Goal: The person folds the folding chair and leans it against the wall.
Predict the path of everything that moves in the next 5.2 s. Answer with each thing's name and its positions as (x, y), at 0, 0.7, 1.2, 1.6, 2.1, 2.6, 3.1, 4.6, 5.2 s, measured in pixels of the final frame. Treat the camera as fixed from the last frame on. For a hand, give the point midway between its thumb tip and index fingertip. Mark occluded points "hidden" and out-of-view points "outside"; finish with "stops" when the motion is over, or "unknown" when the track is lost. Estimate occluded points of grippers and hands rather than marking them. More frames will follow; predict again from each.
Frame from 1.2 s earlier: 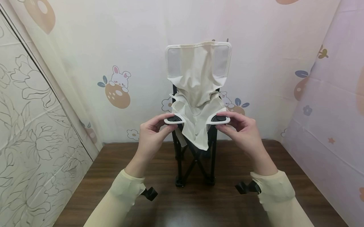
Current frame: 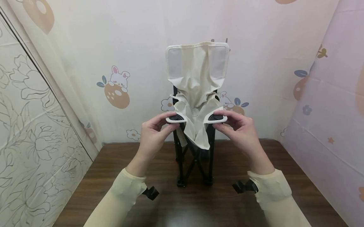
left hand: (182, 120) (183, 120) (184, 120) (185, 119) (186, 119) (187, 119) (188, 119) (194, 117) (194, 117)
right hand: (221, 121) (220, 121) (219, 120) (218, 120) (217, 120) (217, 120) (215, 120) (211, 119) (210, 119)

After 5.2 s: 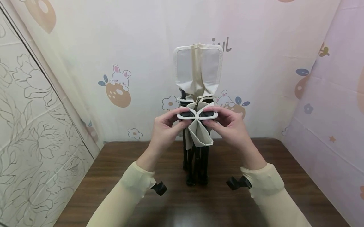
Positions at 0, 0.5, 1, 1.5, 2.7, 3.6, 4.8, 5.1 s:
left hand: (195, 116) (192, 116) (181, 121) (180, 143) (191, 175) (193, 184) stops
right hand: (211, 118) (213, 117) (224, 122) (220, 150) (212, 180) (213, 184) stops

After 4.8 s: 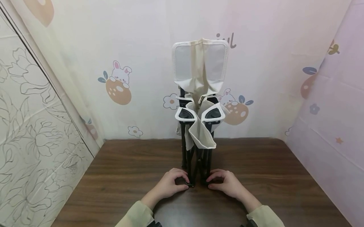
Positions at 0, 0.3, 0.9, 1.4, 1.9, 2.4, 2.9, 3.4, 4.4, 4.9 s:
cream folding chair with black frame: (200, 112) (199, 112) (199, 113) (199, 113) (199, 112) (199, 109) (198, 107) (198, 106) (198, 100) (198, 100)
left hand: (194, 186) (194, 186) (193, 186) (193, 185) (194, 183) (193, 178) (193, 174) (193, 171) (194, 163) (193, 162)
right hand: (214, 185) (214, 185) (214, 185) (214, 184) (213, 182) (213, 178) (212, 174) (211, 172) (211, 163) (210, 162)

